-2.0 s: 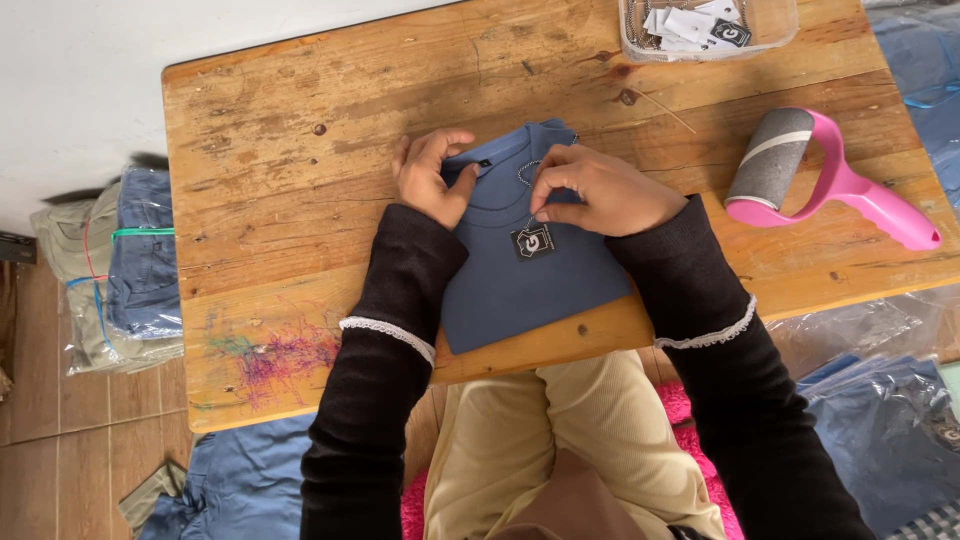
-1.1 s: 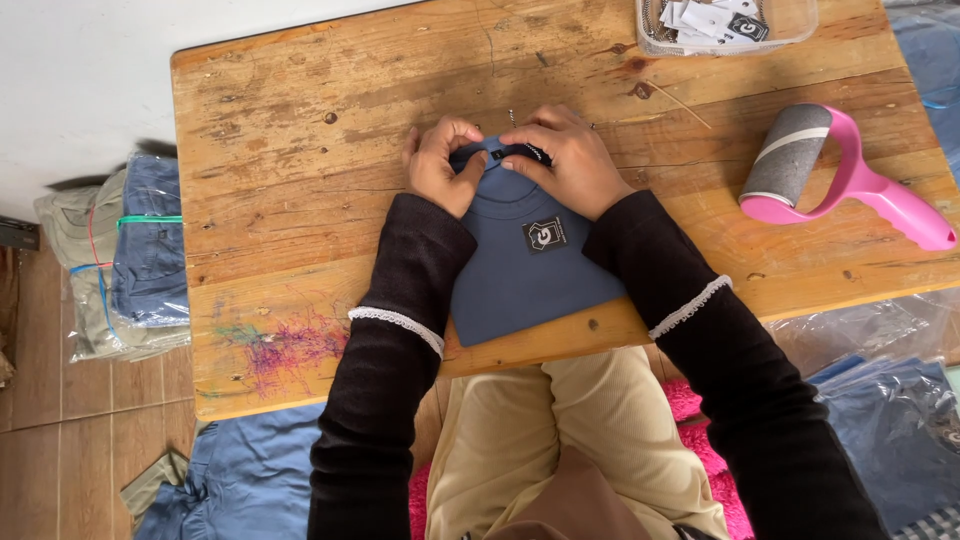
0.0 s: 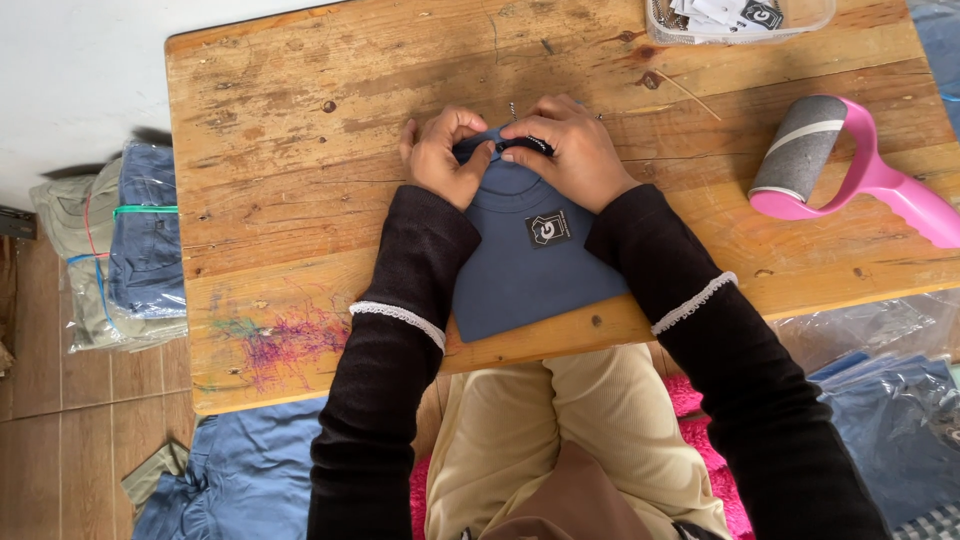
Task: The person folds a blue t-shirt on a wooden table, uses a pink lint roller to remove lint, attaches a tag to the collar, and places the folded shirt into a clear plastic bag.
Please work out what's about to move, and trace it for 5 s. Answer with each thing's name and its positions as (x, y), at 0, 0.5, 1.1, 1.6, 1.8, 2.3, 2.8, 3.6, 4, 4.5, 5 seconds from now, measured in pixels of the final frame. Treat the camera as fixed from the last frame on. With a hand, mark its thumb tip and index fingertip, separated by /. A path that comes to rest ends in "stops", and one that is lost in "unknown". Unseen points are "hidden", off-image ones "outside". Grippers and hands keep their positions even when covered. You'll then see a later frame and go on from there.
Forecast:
right hand: (505, 154)/(502, 136) (503, 155)/(502, 138) (500, 154)/(501, 138) (499, 151)/(500, 137) (499, 150)/(501, 138) (507, 144)/(506, 141) (506, 145)/(508, 142) (526, 130)/(523, 128) (526, 132)/(515, 130) (509, 144)/(505, 133) (518, 137)/(510, 129)

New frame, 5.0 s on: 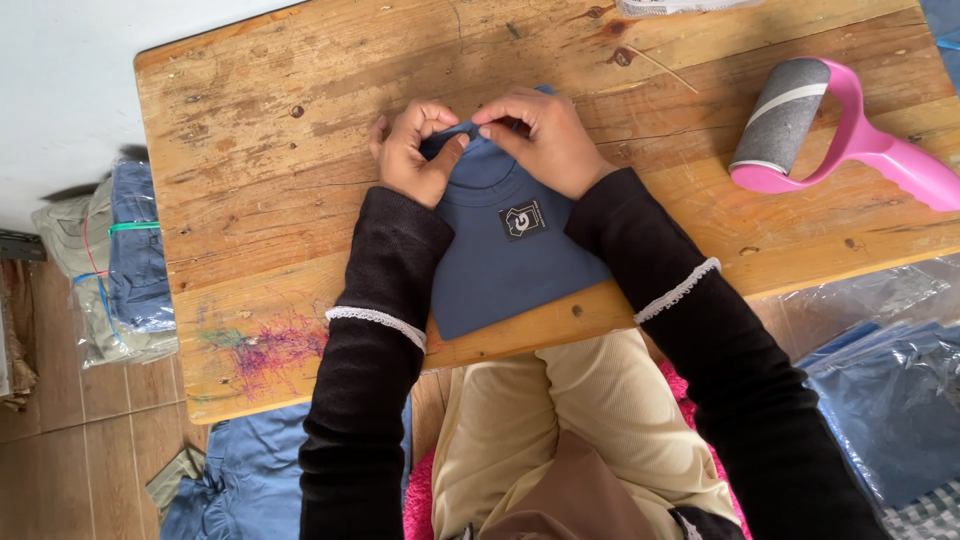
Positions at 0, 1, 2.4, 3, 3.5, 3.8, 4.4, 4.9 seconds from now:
left hand: (465, 138)/(453, 127) (464, 136)/(449, 119) (467, 143)/(457, 123) (457, 137)/(458, 124) (449, 152)/(450, 147) (450, 153)/(451, 148) (449, 146)/(453, 145) (419, 154)/(416, 135)
right hand: (483, 129)/(473, 123) (485, 128)/(484, 129) (490, 139)/(480, 130) (482, 137)/(476, 135) (485, 137)/(484, 132) (478, 144)/(479, 135) (471, 141)/(471, 138) (541, 100)/(528, 87)

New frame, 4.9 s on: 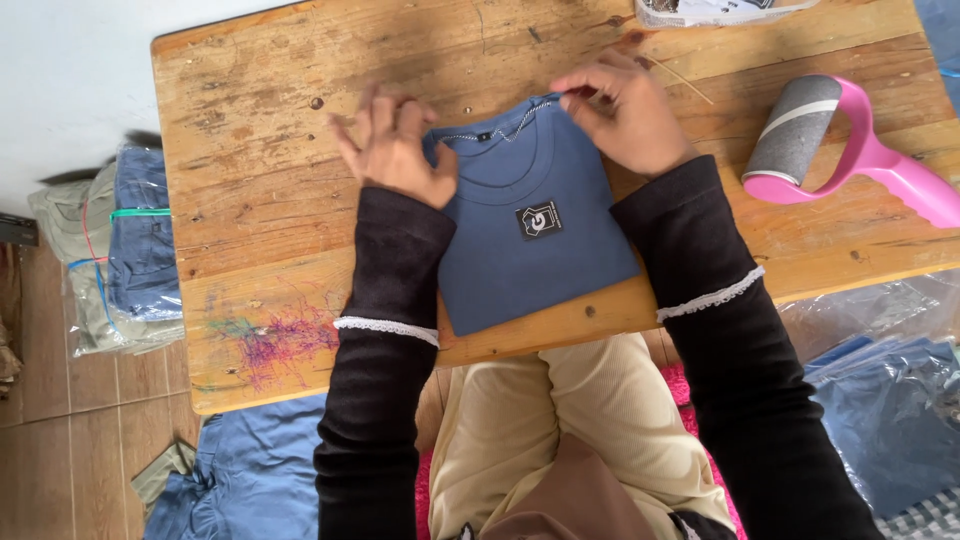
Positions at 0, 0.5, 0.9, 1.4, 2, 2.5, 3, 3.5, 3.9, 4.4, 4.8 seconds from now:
black hang tag with G logo: (538, 219) (535, 221) (526, 237) (504, 248) (476, 141) (494, 144) (492, 141) (493, 138) (494, 132) (508, 135) (517, 152)
silver ball chain: (510, 132) (507, 135) (503, 134) (498, 143) (505, 141) (511, 131) (511, 131) (499, 127) (492, 120) (474, 126) (482, 142)
left hand: (438, 151)/(436, 132) (527, 246)/(521, 209) (517, 219)/(513, 211) (512, 270)/(513, 238) (472, 143)/(467, 133) (485, 143)/(477, 125) (481, 141)/(476, 126) (490, 136)/(483, 124) (481, 128)/(483, 128) (444, 126)/(447, 130) (466, 152)/(460, 150)
right hand: (562, 104)/(551, 90) (542, 105)/(542, 97) (528, 119)/(547, 115) (504, 133)/(511, 112) (503, 132)/(506, 119) (502, 136)/(502, 127) (504, 134)/(503, 127) (503, 133)/(498, 123) (500, 136)/(494, 113) (520, 122)/(527, 131) (493, 152)/(485, 122)

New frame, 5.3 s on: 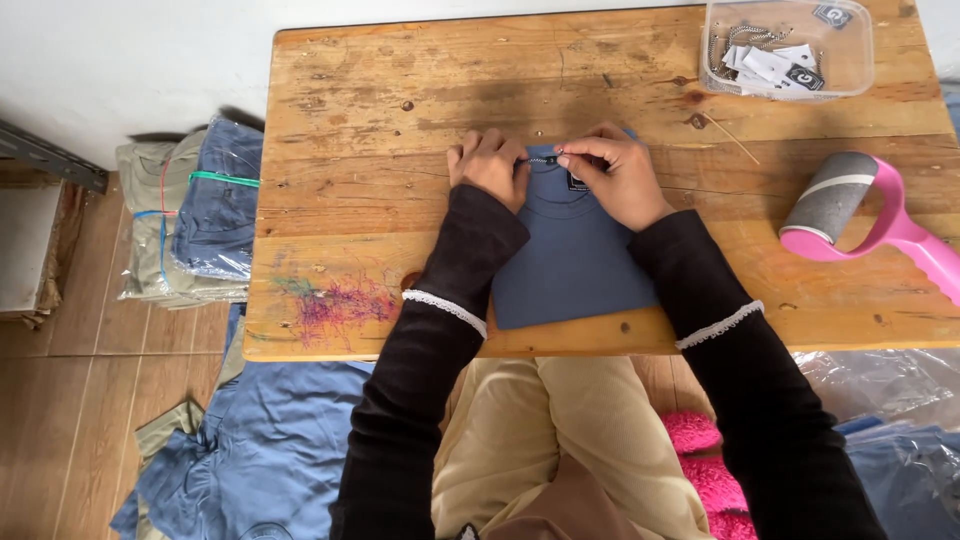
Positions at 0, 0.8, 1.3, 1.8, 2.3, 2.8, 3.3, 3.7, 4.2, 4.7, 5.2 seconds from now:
black hang tag with G logo: (578, 177) (580, 176) (581, 177) (569, 174) (580, 174) (578, 173) (576, 172) (574, 167) (571, 160) stops
silver ball chain: (543, 158) (553, 157) (561, 148) (557, 157) (570, 161) (566, 159) (562, 157) stops
left hand: (524, 171)/(520, 163) (550, 144)/(553, 145) (556, 173)/(555, 143) (547, 157)/(552, 147) (562, 166)/(555, 155) (564, 158)/(558, 157) (569, 151)/(564, 147) (560, 150)/(550, 144) (561, 149)/(552, 141) (548, 137)/(540, 134) (560, 152)/(554, 133)
right hand: (559, 159)/(558, 152) (557, 161)/(564, 148) (564, 157)/(570, 144) (562, 162)/(560, 153) (577, 150)/(575, 144) unknown

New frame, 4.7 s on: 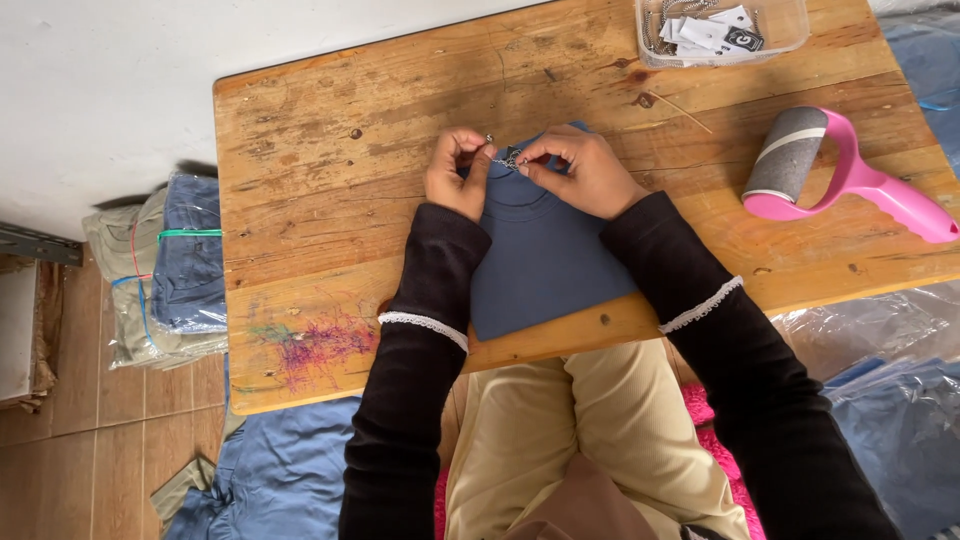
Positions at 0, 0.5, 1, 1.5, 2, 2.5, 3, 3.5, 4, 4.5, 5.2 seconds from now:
silver ball chain: (502, 158) (508, 158) (513, 156) (517, 142) (519, 152) (516, 157) (518, 166) (511, 155) stops
left hand: (493, 145)/(484, 144) (506, 159)/(497, 142) (509, 159)/(501, 141) (512, 153)/(510, 152) (521, 162)/(514, 154) (516, 157)/(513, 153) (516, 165)/(517, 159) (515, 166)/(508, 146) (513, 170)/(504, 148) (510, 169)/(504, 150) (497, 159)/(491, 150)
right hand: (524, 170)/(523, 164) (516, 168)/(517, 161) (518, 162)/(521, 153) (525, 146)/(534, 140) (516, 158)/(520, 146) (520, 155)/(518, 151) (523, 162)/(522, 167) (517, 159)/(517, 155) (518, 166)/(515, 155) (519, 166)/(520, 159) (521, 168)/(526, 168)

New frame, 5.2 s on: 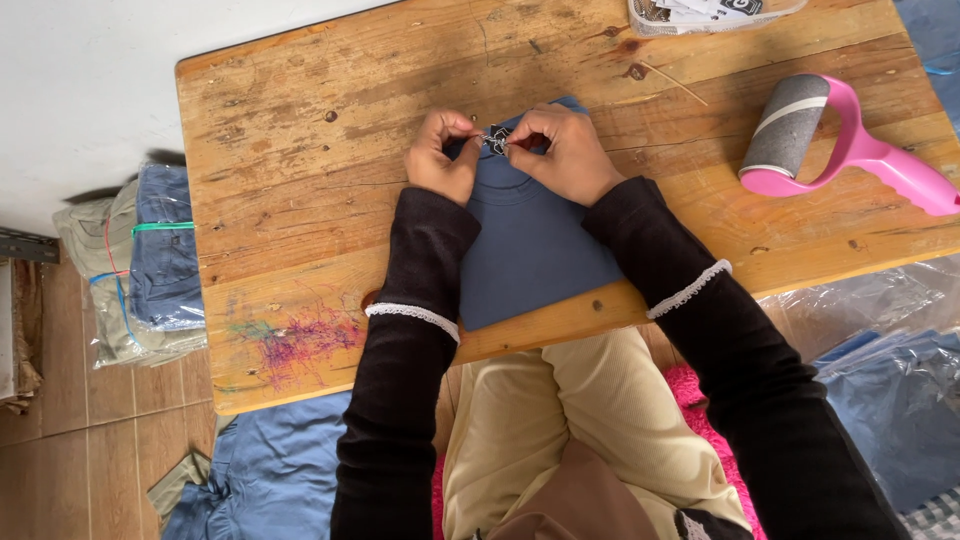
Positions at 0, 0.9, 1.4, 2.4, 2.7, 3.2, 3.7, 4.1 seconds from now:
black hang tag with G logo: (501, 139) (507, 138) (520, 142) stops
clear plastic bag: (866, 301) (866, 301) (866, 301) (866, 301) (866, 301) (866, 301) (921, 253) outside
left hand: (479, 139)/(472, 130) (455, 163)/(455, 129) (526, 294)/(481, 231) (534, 292)/(490, 233) (514, 296)/(485, 228) (515, 287)/(481, 217) (512, 307)/(481, 245) (558, 259)/(499, 229)
right hand: (504, 148)/(510, 148) (521, 134)/(514, 103) (532, 265)/(531, 201) (582, 318)/(579, 258) (881, 329)/(864, 264) (845, 309)/(905, 275) (876, 279)/(874, 277) outside

